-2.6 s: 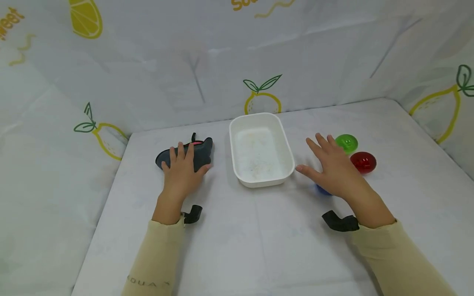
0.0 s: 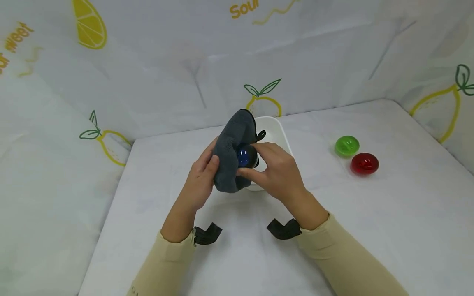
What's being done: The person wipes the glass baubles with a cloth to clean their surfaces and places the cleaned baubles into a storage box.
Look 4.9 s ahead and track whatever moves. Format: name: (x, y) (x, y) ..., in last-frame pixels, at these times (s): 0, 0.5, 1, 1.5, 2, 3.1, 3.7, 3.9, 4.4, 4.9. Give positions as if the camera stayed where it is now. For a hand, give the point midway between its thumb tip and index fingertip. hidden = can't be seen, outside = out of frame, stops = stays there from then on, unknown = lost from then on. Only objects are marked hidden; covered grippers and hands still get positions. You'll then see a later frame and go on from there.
blue glass bauble: (247, 156) (245, 165) (245, 165) (247, 164) (249, 163) (247, 160) (247, 160) (247, 156) (249, 169) (248, 155)
left hand: (225, 146) (231, 152) (233, 153) (243, 163) (239, 167) (236, 170) (239, 168) (239, 166) (238, 175) (239, 165)
right hand: (248, 161) (246, 172) (249, 168) (254, 167) (257, 164) (255, 162) (255, 162) (255, 160) (257, 169) (257, 157)

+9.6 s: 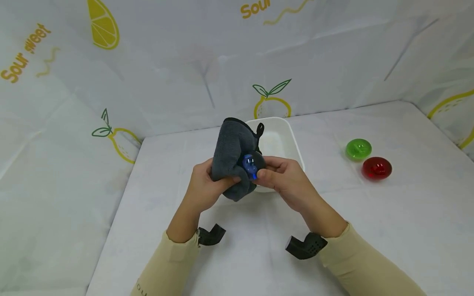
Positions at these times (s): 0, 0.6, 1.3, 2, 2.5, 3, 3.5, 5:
blue glass bauble: (253, 165) (252, 163) (251, 161) (252, 165) (251, 170) (252, 175) (251, 167) (255, 164)

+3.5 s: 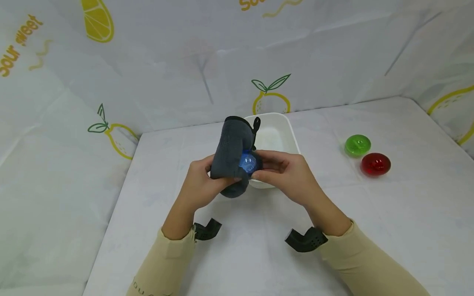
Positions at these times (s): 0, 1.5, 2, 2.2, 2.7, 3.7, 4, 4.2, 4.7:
dark grey cleaning cloth: (232, 154) (232, 152) (235, 156) (233, 159) (238, 169) (228, 157) (231, 153) (236, 156) (236, 162)
blue glass bauble: (250, 164) (254, 160) (255, 158) (251, 166) (253, 182) (247, 162) (253, 159) (256, 161) (253, 167)
right hand: (260, 165) (262, 157) (261, 158) (259, 164) (259, 173) (255, 165) (263, 156) (263, 157) (258, 166)

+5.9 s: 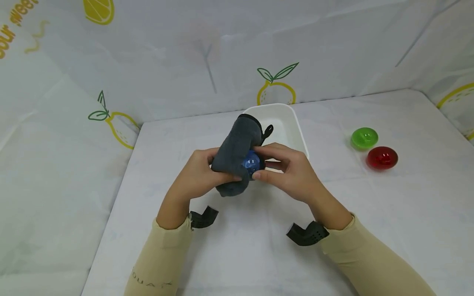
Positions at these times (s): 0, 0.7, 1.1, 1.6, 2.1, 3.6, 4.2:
dark grey cleaning cloth: (236, 153) (230, 149) (233, 143) (223, 149) (224, 166) stops
blue glass bauble: (253, 162) (251, 161) (259, 151) (270, 157) (269, 165) (260, 165) (260, 165)
left hand: (244, 169) (241, 163) (241, 154) (225, 156) (225, 175) stops
right hand: (260, 163) (260, 162) (266, 152) (273, 156) (270, 165) (375, 126) (373, 135)

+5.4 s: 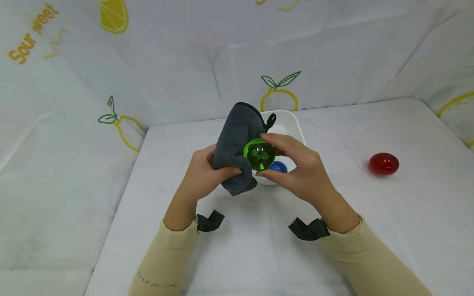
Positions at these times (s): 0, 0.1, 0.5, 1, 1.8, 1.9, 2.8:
green glass bauble: (259, 154) (258, 156) (261, 156) (264, 158) (267, 161) (266, 159) (265, 155)
left hand: (244, 160) (248, 160) (253, 162) (255, 163) (254, 162) (255, 162) (258, 158)

